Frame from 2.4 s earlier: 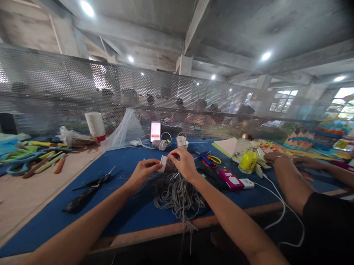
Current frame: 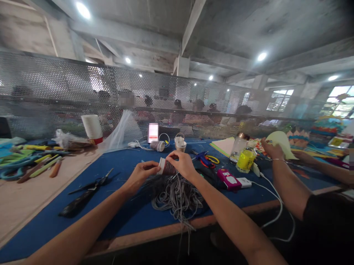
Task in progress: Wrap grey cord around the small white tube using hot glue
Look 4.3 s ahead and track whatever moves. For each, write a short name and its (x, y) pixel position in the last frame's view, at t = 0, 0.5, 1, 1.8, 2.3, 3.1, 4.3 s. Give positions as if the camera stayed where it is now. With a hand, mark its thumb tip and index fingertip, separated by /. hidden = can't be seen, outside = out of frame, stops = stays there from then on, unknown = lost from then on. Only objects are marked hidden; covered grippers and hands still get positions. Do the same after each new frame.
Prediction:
left hand: (161, 168)/(162, 170) (161, 168)/(162, 170) (161, 169)/(162, 171) (161, 168)/(162, 170) (161, 168)/(162, 170) (157, 163)/(158, 163) (155, 162)/(156, 162)
right hand: (168, 158)/(168, 158) (168, 158)/(168, 159) (168, 158)/(168, 159) (168, 158)/(168, 159) (168, 157)/(168, 159) (169, 156)/(168, 155) (202, 157)/(206, 155)

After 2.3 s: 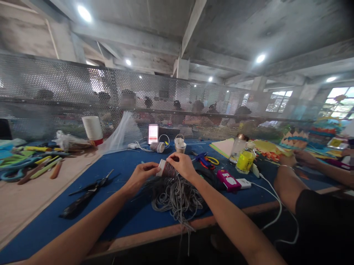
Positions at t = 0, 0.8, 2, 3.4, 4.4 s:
small white tube wrapped in cord: (166, 169) (163, 162) (162, 163) (160, 160) (159, 158)
blue hot glue gun: (202, 158) (202, 158) (201, 156) (186, 147) (172, 162)
left hand: (161, 169)/(162, 171) (157, 164)/(158, 164) (155, 163)/(156, 163) (153, 162)/(154, 161) (153, 161)/(154, 160)
right hand: (168, 158)/(168, 160) (169, 157)/(168, 156) (202, 158)/(206, 155) (182, 153)/(180, 155) (169, 168)/(172, 170)

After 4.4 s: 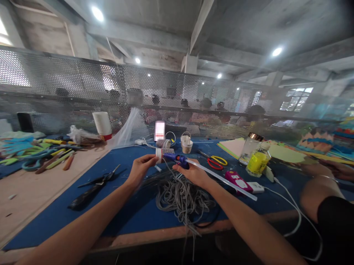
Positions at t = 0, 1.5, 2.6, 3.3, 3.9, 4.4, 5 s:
blue hot glue gun: (178, 160) (178, 160) (177, 162) (179, 159) (179, 159) (178, 159) (209, 144)
right hand: (175, 167)/(178, 168) (175, 167)/(179, 168) (174, 168)/(180, 172) (175, 167)/(180, 168) (175, 167)/(179, 167) (175, 167)/(175, 166) (207, 147)/(210, 146)

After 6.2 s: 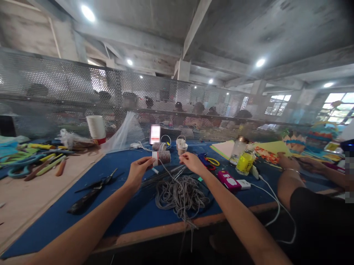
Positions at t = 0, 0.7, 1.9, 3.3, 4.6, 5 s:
small white tube wrapped in cord: (161, 158) (164, 161) (167, 164) stops
left hand: (155, 159)/(156, 158) (159, 162)/(161, 161) (162, 164)/(164, 164) stops
right hand: (181, 157)/(181, 159) (167, 157)/(166, 158) (169, 155)/(169, 157) stops

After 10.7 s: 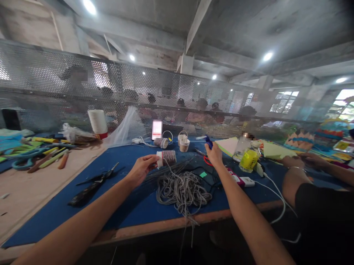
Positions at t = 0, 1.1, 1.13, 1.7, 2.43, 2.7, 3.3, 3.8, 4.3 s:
blue hot glue gun: (209, 143) (180, 156) stops
right hand: (207, 144)/(210, 143) (176, 162)/(178, 159) (176, 162)/(178, 160) (176, 164)/(180, 163) (176, 164)/(181, 164) (176, 165)/(181, 164) (177, 164)/(181, 164) (177, 164)/(181, 163) (177, 163)/(180, 161)

